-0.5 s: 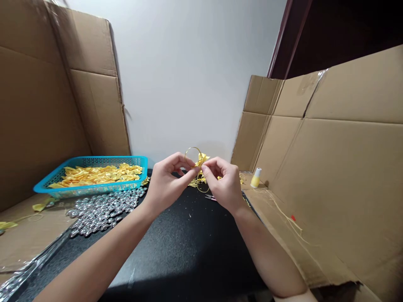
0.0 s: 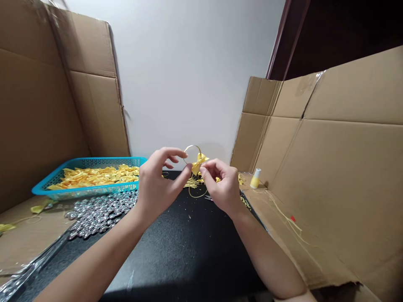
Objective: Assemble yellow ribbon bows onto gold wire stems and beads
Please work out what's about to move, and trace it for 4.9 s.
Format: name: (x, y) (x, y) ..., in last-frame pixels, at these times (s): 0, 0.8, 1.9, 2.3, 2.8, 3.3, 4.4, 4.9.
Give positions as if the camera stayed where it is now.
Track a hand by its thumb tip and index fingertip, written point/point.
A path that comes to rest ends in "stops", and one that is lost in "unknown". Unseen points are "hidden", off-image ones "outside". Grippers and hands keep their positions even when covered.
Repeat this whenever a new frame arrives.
left hand: (189, 165)/(187, 157) (190, 164)/(190, 167) (191, 166)/(192, 170) (191, 164)/(190, 168) (188, 164)/(189, 169) (190, 163)/(189, 169) (188, 159)/(186, 165) (189, 160)/(186, 166)
right hand: (201, 170)/(202, 175) (200, 171)/(200, 177) (198, 169)/(198, 174) (198, 169)/(197, 174) (197, 171)/(197, 176) (196, 171)/(197, 176) (193, 176)/(195, 174) (193, 175)/(195, 177)

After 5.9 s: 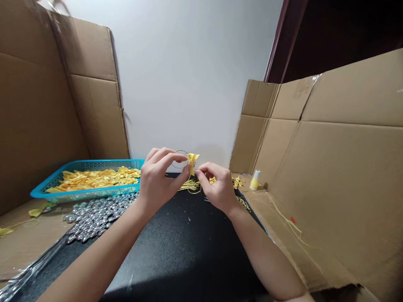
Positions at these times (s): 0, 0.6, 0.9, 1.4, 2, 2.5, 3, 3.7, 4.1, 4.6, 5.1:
yellow ribbon bow with gold wire and bead: (192, 161) (193, 160) (193, 160) (193, 162) (194, 164) (197, 164) (194, 163) (198, 168) (197, 173) (199, 176) (200, 175)
left hand: (188, 162)/(187, 163) (186, 162)/(184, 164) (185, 162)/(184, 162) (185, 163)/(185, 162) (187, 165)/(188, 166) (190, 164)/(189, 172) (189, 164)/(188, 171) (196, 170)/(193, 177) (197, 173)/(190, 182) (199, 174)/(196, 181) (199, 172)/(197, 176)
right hand: (197, 172)/(197, 180) (197, 174)/(196, 180) (198, 173)/(198, 180) (197, 174)/(198, 181) (193, 171)/(195, 178) (196, 170)/(197, 178) (198, 176)/(201, 182) (198, 169)/(197, 167) (200, 166)/(199, 169) (209, 160)/(208, 162) (205, 163)/(208, 163)

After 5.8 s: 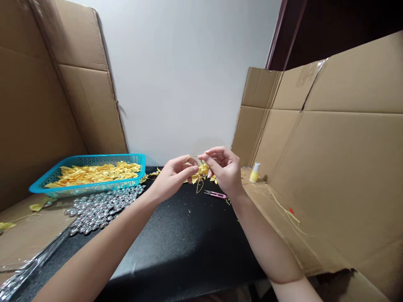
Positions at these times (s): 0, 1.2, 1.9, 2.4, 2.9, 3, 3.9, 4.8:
yellow ribbon bow with gold wire and bead: (201, 170) (199, 172) (197, 179) (199, 182) (199, 185) (199, 184) (195, 170) (199, 191)
left hand: (200, 167)/(197, 172) (198, 171)/(194, 178) (198, 178)/(195, 182) (201, 180)/(197, 185) (202, 184)/(198, 189) (202, 183)/(198, 187) (200, 173)/(197, 172) (196, 192)/(195, 192)
right hand: (203, 155)/(207, 157) (209, 151)/(212, 152) (239, 139)/(237, 139) (265, 135)/(262, 130) (273, 134)/(270, 130) (274, 133)/(270, 130) (263, 137)/(264, 138) (216, 155)/(216, 158)

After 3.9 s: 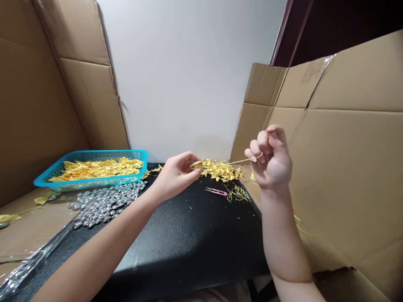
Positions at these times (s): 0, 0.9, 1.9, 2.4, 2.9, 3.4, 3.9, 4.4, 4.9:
yellow ribbon bow with gold wire and bead: (198, 166) (200, 188) (182, 209) (182, 233) (183, 225) (181, 225) (177, 224) (175, 221) (182, 220)
left hand: (203, 170)/(200, 169) (198, 188)/(197, 188) (184, 189)/(185, 199) (193, 205)/(196, 213) (188, 200)/(188, 206) (183, 203)/(183, 210) (182, 207)/(179, 216) (182, 205)/(178, 214) (187, 205)/(186, 214)
right hand: (269, 134)/(269, 135) (219, 152)/(218, 155) (199, 187)/(201, 185) (190, 200)/(190, 199) (190, 200)/(189, 202) (191, 202)/(192, 205) (191, 200)/(192, 202) (192, 202)/(190, 202) (188, 203)/(190, 203)

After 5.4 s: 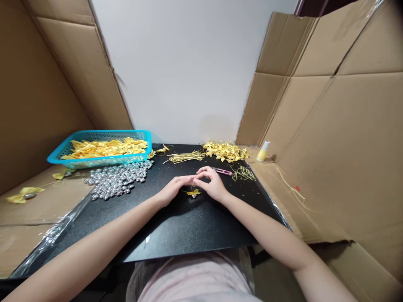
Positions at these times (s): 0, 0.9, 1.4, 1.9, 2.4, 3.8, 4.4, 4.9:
left hand: (193, 179)/(200, 181) (189, 188)/(185, 192) (197, 187)/(197, 187) (196, 187)/(193, 190) (197, 189)/(192, 192) (196, 191)/(193, 196) (193, 205)/(196, 200) (193, 205)/(196, 200)
right hand: (194, 181)/(195, 182) (200, 173)/(202, 176) (198, 174)/(200, 176) (200, 172)/(202, 174) (203, 169)/(205, 172) (205, 166)/(207, 169) (205, 167)/(207, 169) (210, 161)/(212, 164)

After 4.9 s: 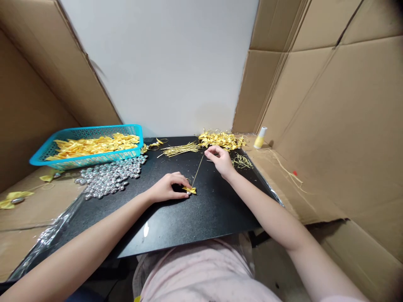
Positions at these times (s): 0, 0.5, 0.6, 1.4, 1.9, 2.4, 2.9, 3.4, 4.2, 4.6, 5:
yellow ribbon bow with gold wire and bead: (190, 190) (189, 191) (189, 191) (187, 192) (184, 192) (182, 193) (181, 193) (185, 192) (193, 176) (191, 169) (181, 161)
pink thread snips: (210, 159) (210, 159) (210, 159) (210, 159) (210, 159) (210, 159) (210, 159) (210, 159) (210, 159) (209, 158) (183, 145)
left hand: (190, 197)/(192, 192) (188, 197)/(190, 191) (188, 196)/(190, 191) (189, 188)/(186, 191) (186, 188)/(182, 192) (185, 187)/(181, 192) (185, 187)/(181, 192) (186, 189)/(187, 188) (196, 158)/(195, 168) (193, 150)/(193, 160) (186, 139)/(184, 152)
right hand: (204, 152)/(207, 155) (209, 148)/(210, 150) (206, 150)/(207, 152) (194, 146)/(198, 148) (193, 141)/(197, 144) (193, 138)/(198, 141) (195, 134)/(200, 137) (194, 131)/(200, 134) (208, 156)/(210, 153) (216, 162)/(218, 162) (205, 157)/(207, 158)

